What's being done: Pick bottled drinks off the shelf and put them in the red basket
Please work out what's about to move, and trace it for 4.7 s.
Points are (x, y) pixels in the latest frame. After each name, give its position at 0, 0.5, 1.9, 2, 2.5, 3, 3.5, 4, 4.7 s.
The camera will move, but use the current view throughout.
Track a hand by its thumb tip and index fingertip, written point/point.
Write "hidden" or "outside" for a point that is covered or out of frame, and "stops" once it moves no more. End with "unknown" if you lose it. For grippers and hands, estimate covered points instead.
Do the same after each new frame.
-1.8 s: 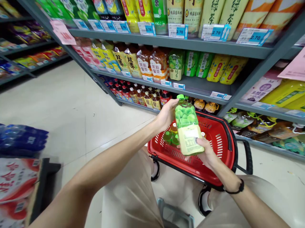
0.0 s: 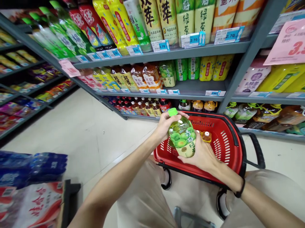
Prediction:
green plum tea bottle with green cap: (182, 134) (183, 137) (183, 139) (183, 139) (184, 139) (184, 138) (181, 135) (193, 134) (206, 123)
left hand: (183, 117)/(184, 117) (187, 122)/(188, 122) (187, 124)/(188, 123) (187, 124)/(188, 124) (187, 124)/(188, 124) (187, 123)/(188, 124) (174, 107)/(183, 108) (175, 106)/(178, 108) (186, 105)/(189, 111)
right hand: (180, 155)/(191, 129) (180, 157)/(192, 131) (180, 159)/(192, 134) (180, 160)/(192, 134) (180, 160)/(192, 134) (180, 160)/(192, 134) (182, 157)/(186, 134) (210, 126)/(180, 139) (230, 119)/(197, 142)

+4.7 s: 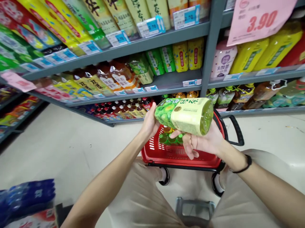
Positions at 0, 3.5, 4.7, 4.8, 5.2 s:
green plum tea bottle with green cap: (183, 115) (203, 138) stops
green plum tea bottle with green cap: (142, 70) (149, 70) (177, 67) (172, 92) (163, 123)
left hand: (159, 101)/(166, 106) (148, 66)/(133, 57) (170, 85)/(157, 44) (161, 91)/(155, 70) (150, 107)/(156, 109)
right hand: (201, 108)/(173, 138) (185, 149)/(183, 145) unknown

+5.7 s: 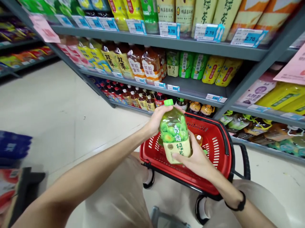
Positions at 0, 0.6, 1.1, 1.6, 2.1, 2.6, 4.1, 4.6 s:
green plum tea bottle with green cap: (174, 133) (173, 136) (179, 146) (174, 150) (169, 151) (171, 156) (175, 131) (186, 128)
left hand: (175, 107)/(181, 111) (172, 112)/(175, 116) (173, 111)/(183, 120) (172, 117)/(182, 126) (177, 133)/(188, 134) (185, 154)/(190, 158) (161, 103)/(169, 107) (167, 106)/(171, 110)
right hand: (173, 154)/(183, 128) (175, 151)/(183, 132) (189, 142)/(177, 149) (187, 143)/(176, 147) (168, 161)/(170, 148) (166, 169)/(170, 142) (195, 130)/(182, 130) (207, 133)/(188, 139)

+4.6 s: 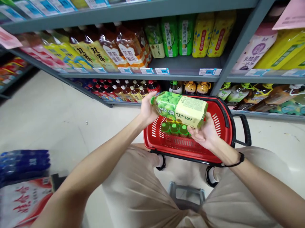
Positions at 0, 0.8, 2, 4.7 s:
green plum tea bottle with green cap: (181, 109) (182, 114) (177, 113) (201, 104)
left hand: (157, 91)/(163, 94) (158, 92)/(165, 95) (156, 95)/(161, 95) (175, 104)/(182, 106)
right hand: (203, 110)/(185, 119) (200, 118)/(185, 123) (199, 116)/(182, 125) (214, 112)/(223, 86)

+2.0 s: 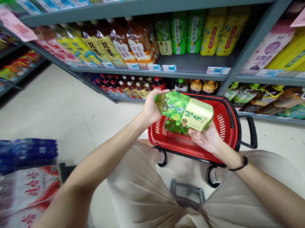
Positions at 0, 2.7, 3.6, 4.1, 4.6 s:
green plum tea bottle with green cap: (184, 110) (209, 101) (231, 85) (212, 84) (208, 85)
left hand: (163, 90)/(168, 91) (181, 101)/(188, 103) (254, 73)/(263, 39) (206, 65)/(189, 82) (178, 80)/(171, 91)
right hand: (205, 115)/(188, 122) (225, 109)/(234, 83) (232, 94)/(212, 98) (227, 95)/(212, 98) (238, 85)/(223, 90)

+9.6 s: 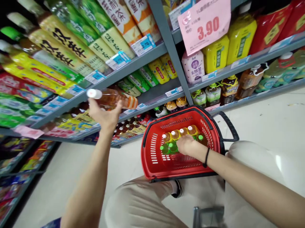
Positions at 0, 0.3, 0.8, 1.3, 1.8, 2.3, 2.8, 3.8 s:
orange jasmine honey tea bottle with white cap: (114, 99) (145, 135) (156, 144) (161, 141) (174, 144) (178, 145) (177, 146) (173, 148)
left hand: (123, 102)/(102, 95) (127, 121)/(128, 117) (138, 132)/(145, 127) (172, 178)/(130, 145) (178, 170)/(174, 153) (182, 175)/(179, 157) (183, 179)/(177, 155) (183, 182)/(176, 155)

